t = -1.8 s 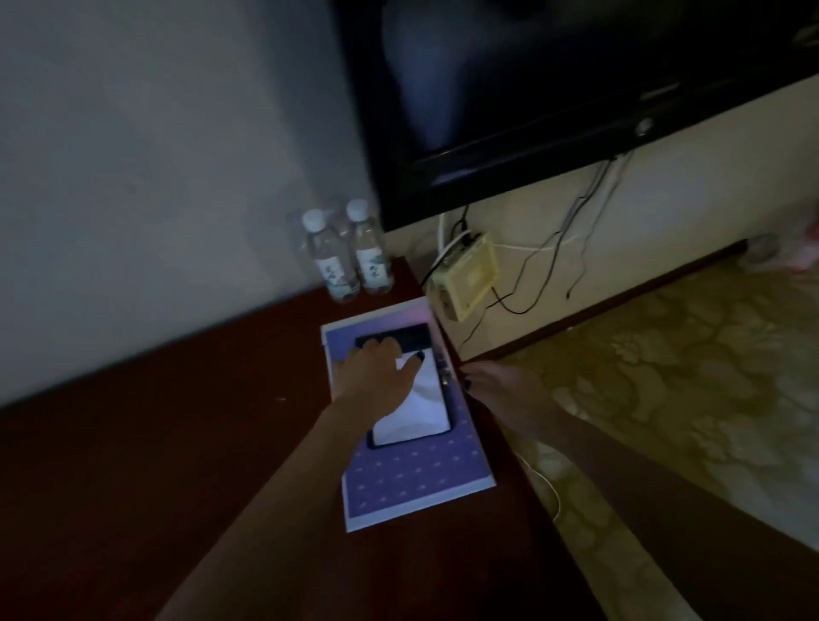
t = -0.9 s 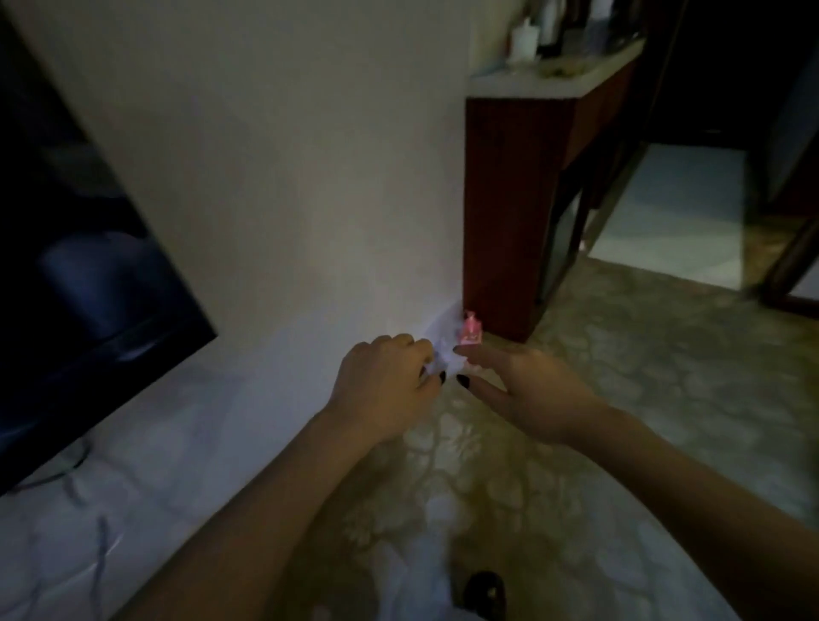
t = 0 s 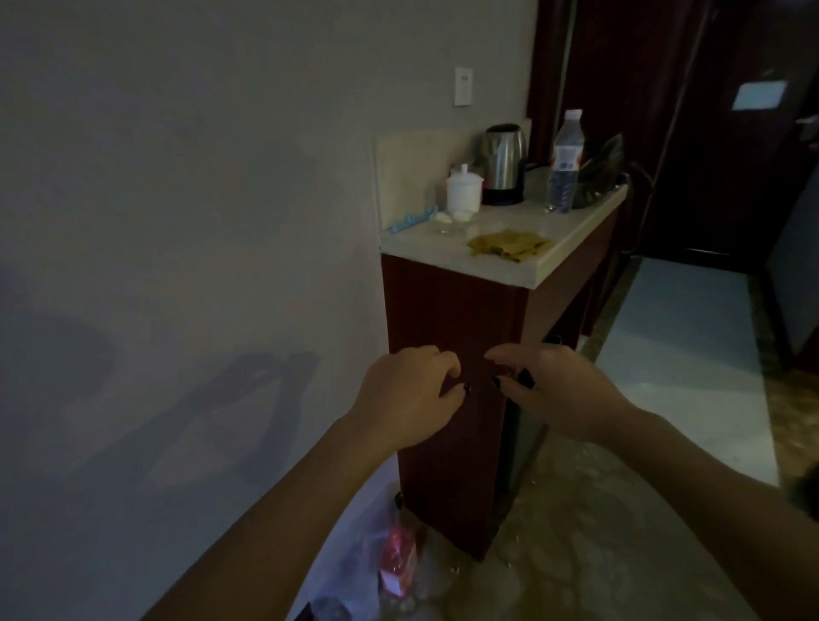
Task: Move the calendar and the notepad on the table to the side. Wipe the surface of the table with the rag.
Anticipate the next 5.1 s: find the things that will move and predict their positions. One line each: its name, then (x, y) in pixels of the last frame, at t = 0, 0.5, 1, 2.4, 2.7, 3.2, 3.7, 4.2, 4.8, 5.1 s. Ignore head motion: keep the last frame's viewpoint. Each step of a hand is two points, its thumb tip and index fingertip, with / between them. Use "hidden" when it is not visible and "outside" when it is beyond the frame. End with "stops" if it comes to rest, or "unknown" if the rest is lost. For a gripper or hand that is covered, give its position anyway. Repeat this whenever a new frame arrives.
yellow rag: (509, 245) (506, 235) (500, 265) hidden hidden hidden hidden hidden hidden hidden
left hand: (467, 378)/(462, 365) (473, 279)/(469, 274) (485, 306)/(462, 292) unknown
right hand: (493, 376)/(477, 347) (497, 272)/(502, 234) (497, 279)/(500, 284) unknown

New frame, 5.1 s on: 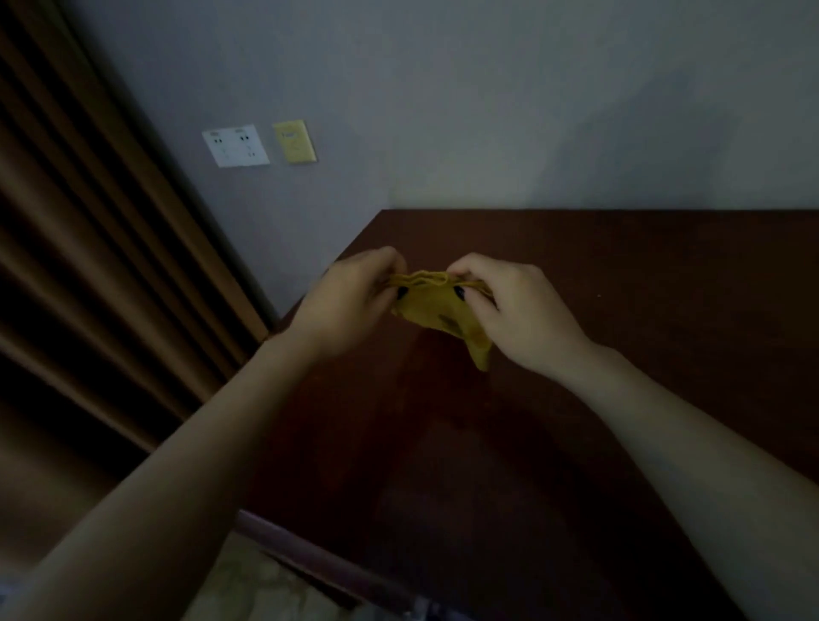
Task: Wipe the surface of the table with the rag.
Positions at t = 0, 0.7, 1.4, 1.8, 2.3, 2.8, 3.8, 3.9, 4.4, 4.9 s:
yellow rag: (442, 307) (328, 364) (374, 233) (350, 272) (381, 220) (379, 228) (412, 211) (411, 213) (375, 256) (380, 219)
left hand: (395, 286)/(401, 280) (291, 370)/(311, 339) (344, 278)/(323, 259) (344, 279)/(323, 262) (351, 281)/(333, 254) stops
right hand: (462, 286)/(443, 276) (347, 377)/(332, 350) (380, 251)/(365, 233) (352, 287)/(339, 272) (385, 226)/(383, 217) (383, 238)/(376, 228) (419, 216)/(420, 208) (418, 222)/(414, 211) (391, 263)/(371, 251) (387, 225)/(385, 218)

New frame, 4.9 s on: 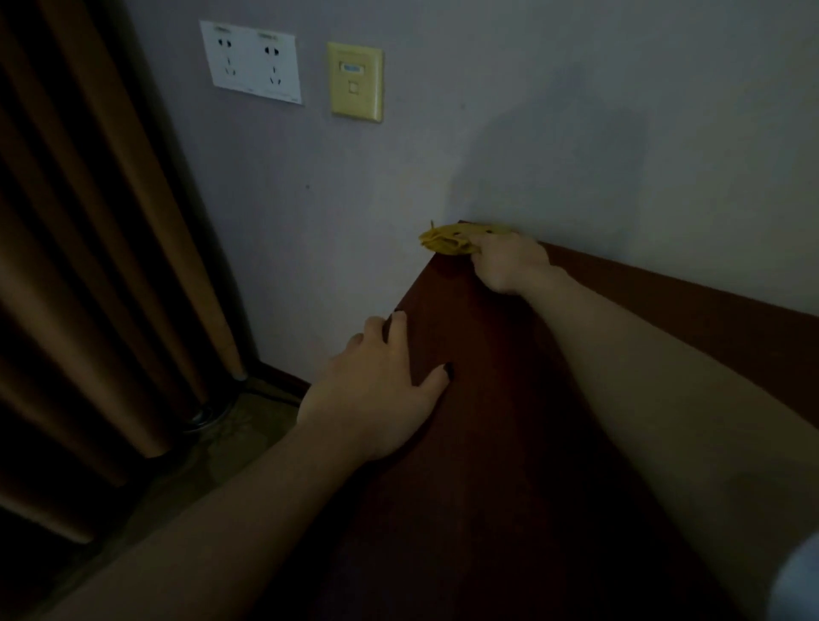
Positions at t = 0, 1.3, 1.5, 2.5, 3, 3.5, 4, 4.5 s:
yellow rag: (463, 238) (434, 379) (420, 316) outside (413, 333) (361, 475) (403, 471) (383, 372)
left hand: (455, 353)/(409, 289) (367, 461)/(334, 374) (363, 461)/(334, 372) (355, 532)/(306, 418) (322, 577)/(286, 445) (303, 598)/(247, 450) outside outside
right hand: (477, 250)/(468, 237) (462, 398)/(406, 348) (440, 347)/(408, 311) outside (430, 355)/(394, 324) (413, 496)/(331, 463) (459, 495)/(392, 453) (417, 396)/(360, 361)

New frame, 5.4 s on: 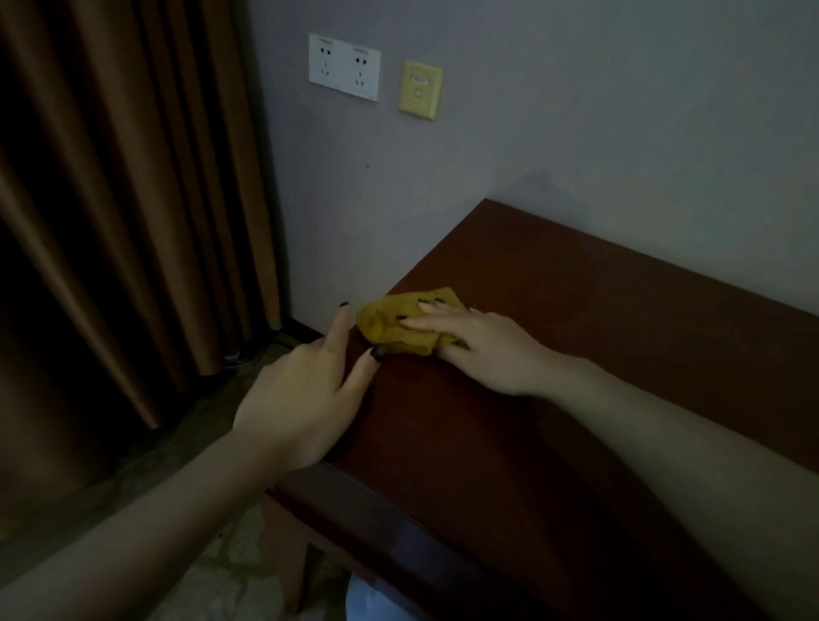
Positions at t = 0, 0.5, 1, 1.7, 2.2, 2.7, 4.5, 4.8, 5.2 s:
yellow rag: (409, 321) (400, 298) (425, 415) (469, 283) (409, 328) (313, 400) hidden (503, 386) (518, 289)
left hand: (386, 342)/(362, 285) (376, 327)/(365, 293) (389, 357)/(377, 311) (382, 339)/(383, 309) unknown
right hand: (428, 345)/(396, 314) (401, 318)/(377, 289) (465, 420)/(433, 397) (477, 296)/(458, 274) unknown

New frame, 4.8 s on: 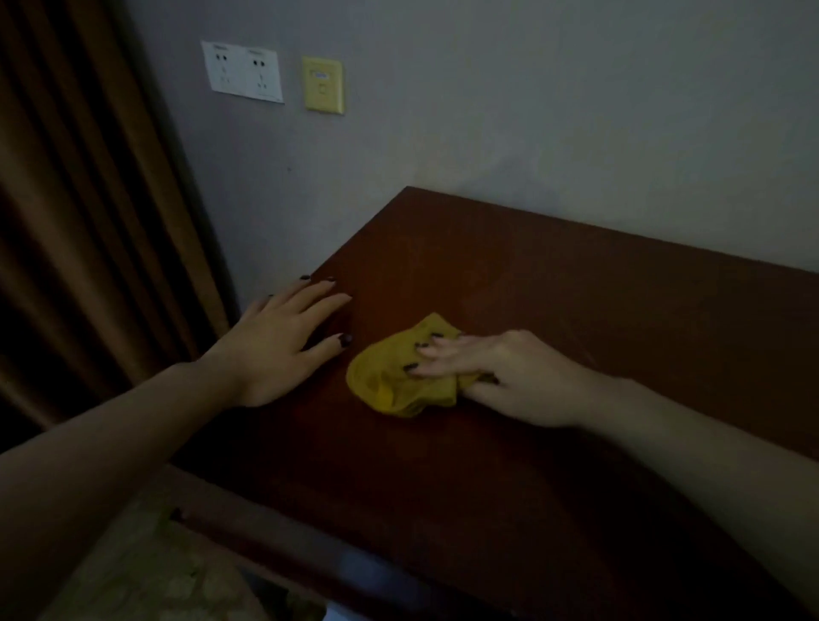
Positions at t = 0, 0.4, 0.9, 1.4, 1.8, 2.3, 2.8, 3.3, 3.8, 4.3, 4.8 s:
yellow rag: (407, 368) (429, 269) (423, 388) (378, 283) (367, 272) (420, 394) (468, 254) (467, 252) (463, 319) (484, 223) (483, 205)
left hand: (354, 331)/(352, 287) (356, 332)/(361, 285) (349, 328)/(331, 272) (349, 322)/(317, 266) (347, 322)/(325, 267) (363, 322)/(378, 276) (404, 295)/(400, 262) (402, 292)/(401, 262) (410, 288)/(422, 252) (422, 265)/(420, 233) (421, 264)/(419, 236)
right hand: (454, 387)/(408, 363) (441, 280)/(421, 264) (468, 418)/(420, 387) (398, 293)/(363, 271) (383, 279)/(353, 261) (473, 436)/(420, 394) (482, 262)/(464, 246) (481, 263)/(458, 245) (497, 335)/(452, 306) (500, 229)/(491, 221) (489, 213)/(483, 198)

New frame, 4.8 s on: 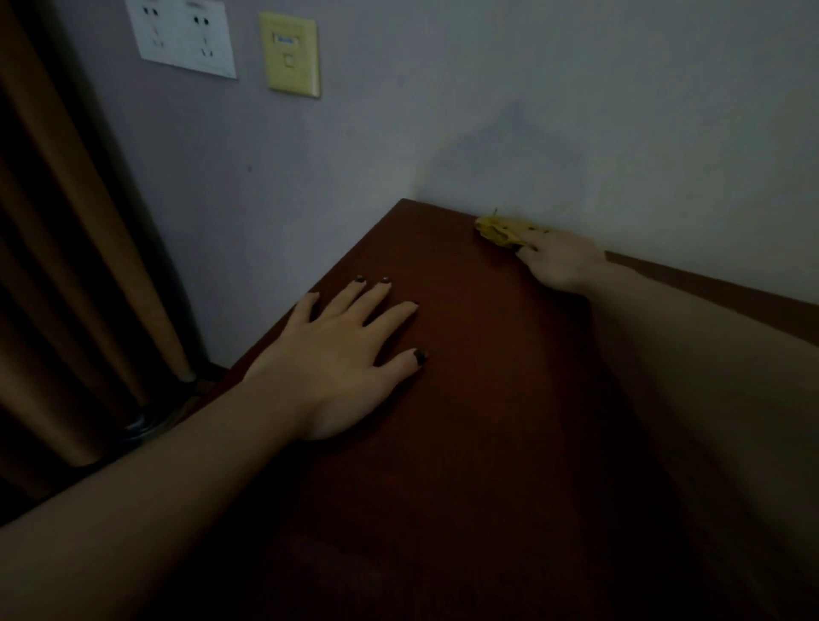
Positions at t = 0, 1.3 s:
yellow rag: (508, 232) (469, 243)
right hand: (517, 244)/(507, 221) (484, 250)/(486, 261)

